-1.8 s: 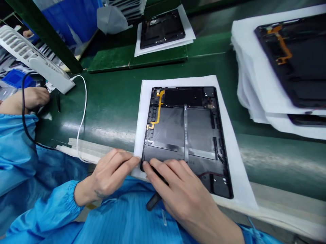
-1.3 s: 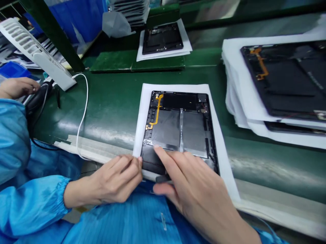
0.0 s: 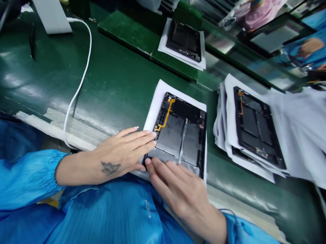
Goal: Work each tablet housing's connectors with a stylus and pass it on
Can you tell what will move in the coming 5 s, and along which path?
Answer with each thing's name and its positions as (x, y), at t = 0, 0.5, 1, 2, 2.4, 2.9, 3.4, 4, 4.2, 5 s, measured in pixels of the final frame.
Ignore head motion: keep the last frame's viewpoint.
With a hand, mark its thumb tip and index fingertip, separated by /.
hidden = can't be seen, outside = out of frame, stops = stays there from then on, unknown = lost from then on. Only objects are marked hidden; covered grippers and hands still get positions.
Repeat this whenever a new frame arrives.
black stylus: (175, 191) (188, 216) outside (194, 193) (197, 201) (201, 222) (234, 221) (207, 217) (212, 219) (214, 211)
left hand: (147, 168)/(155, 146) (145, 166)/(156, 145) (136, 171)/(149, 166) (145, 177)/(154, 167) (137, 175)/(148, 167) (158, 178)/(166, 170) (151, 141)/(170, 121) (154, 177)/(165, 175) (158, 177)/(167, 173) (154, 176)/(161, 171)
right hand: (154, 174)/(148, 168) (157, 174)/(149, 168) (180, 219)/(165, 187) (167, 170)/(160, 173) (169, 178)/(165, 179) (178, 190)/(173, 187) (200, 189)/(196, 188) (181, 190)/(179, 192) (183, 192)/(180, 195) (184, 186)/(178, 188)

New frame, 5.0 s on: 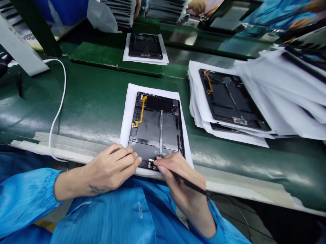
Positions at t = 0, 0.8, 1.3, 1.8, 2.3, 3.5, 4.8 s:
black stylus: (183, 180) (197, 185) (242, 165) (286, 145) (235, 125) (236, 228) (146, 178)
black tablet housing on white sheet: (157, 130) (158, 128) (155, 43) (145, 41) (146, 44) stops
black tablet housing on white sheet: (232, 98) (232, 98) (232, 98) (232, 98) (231, 95) (164, 137) (154, 131)
left hand: (132, 164)/(140, 159) (134, 122)/(130, 112) (148, 21)/(142, 24) (157, 18)/(152, 12) (210, 115)/(210, 115) (146, 125)/(144, 97) (122, 161)/(124, 157)
right hand: (159, 167)/(152, 169) (173, 169)/(164, 171) unknown

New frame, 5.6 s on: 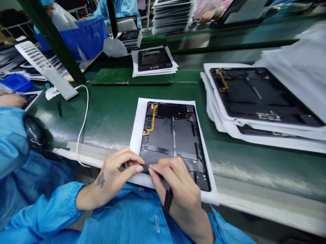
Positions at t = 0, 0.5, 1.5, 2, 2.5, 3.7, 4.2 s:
black stylus: (168, 193) (167, 193) (155, 190) (163, 182) (170, 174) hidden (224, 205)
left hand: (141, 166)/(143, 164) (142, 163)/(143, 165) (128, 170)/(141, 161) (130, 168)/(142, 161) (144, 174)/(152, 151) (145, 174)/(152, 151) (130, 173)/(142, 167)
right hand: (155, 168)/(150, 171) (155, 168)/(148, 168) (156, 174)/(141, 165) (160, 171)/(152, 158) (162, 170)/(146, 165) (150, 172)/(149, 174) (232, 196)/(171, 180)

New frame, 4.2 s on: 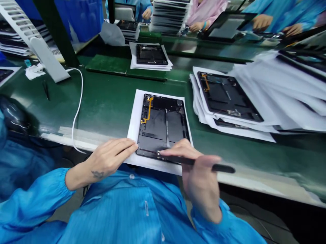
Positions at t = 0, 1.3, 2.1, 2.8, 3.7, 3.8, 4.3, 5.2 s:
black stylus: (198, 163) (169, 153) (192, 175) (199, 175) (183, 192) (184, 192) (182, 193) (186, 184)
left hand: (126, 152)/(136, 147) (137, 157)/(146, 149) (146, 153)/(151, 149) (122, 138)/(135, 140) (143, 153)/(134, 150) (142, 153)/(134, 150) (143, 153)/(137, 150) (152, 127)/(137, 116)
right hand: (204, 156)/(161, 154) (152, 146)/(146, 151) (170, 160)/(163, 159) (171, 161)/(167, 159) (174, 167)/(163, 168) (176, 167)/(163, 170) (173, 169)/(162, 171) (172, 170)/(163, 168)

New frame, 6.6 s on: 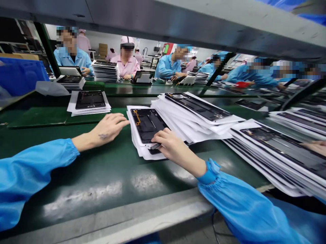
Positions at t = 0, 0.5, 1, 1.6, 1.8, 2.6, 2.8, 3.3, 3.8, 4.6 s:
black stylus: (156, 146) (156, 141) (172, 147) outside outside outside outside outside outside outside
black tablet housing on white sheet: (150, 125) (151, 124) (145, 128) (98, 179) (102, 176) stops
left hand: (118, 125)/(128, 122) (123, 132)/(127, 132) (135, 129)/(137, 129) (56, 198)/(68, 180) (51, 228)/(59, 224) (59, 224)/(61, 219) (55, 225)/(60, 216) (53, 222)/(59, 222) (46, 229)/(57, 218) outside/(58, 225)
right hand: (159, 142)/(152, 143) (159, 139)/(154, 143) (166, 145)/(156, 143) outside outside (76, 219)/(66, 230) (80, 218)/(66, 233) (71, 227)/(62, 219) (68, 233)/(60, 225) outside/(65, 204)

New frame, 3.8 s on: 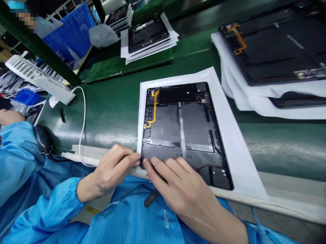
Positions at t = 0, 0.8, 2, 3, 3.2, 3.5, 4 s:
black stylus: (154, 195) (157, 182) (180, 173) (237, 218) (262, 237) hidden outside
left hand: (135, 161)/(142, 157) (137, 174)/(143, 162) (154, 172)/(162, 151) (154, 173)/(161, 151) (141, 171)/(148, 152) (133, 172)/(148, 164) (137, 173)/(153, 164)
right hand: (156, 173)/(145, 162) (147, 187)/(148, 149) (177, 171)/(156, 167) (160, 174)/(159, 173) (177, 177)/(155, 168) (258, 234)/(194, 187) (184, 202)/(177, 194)

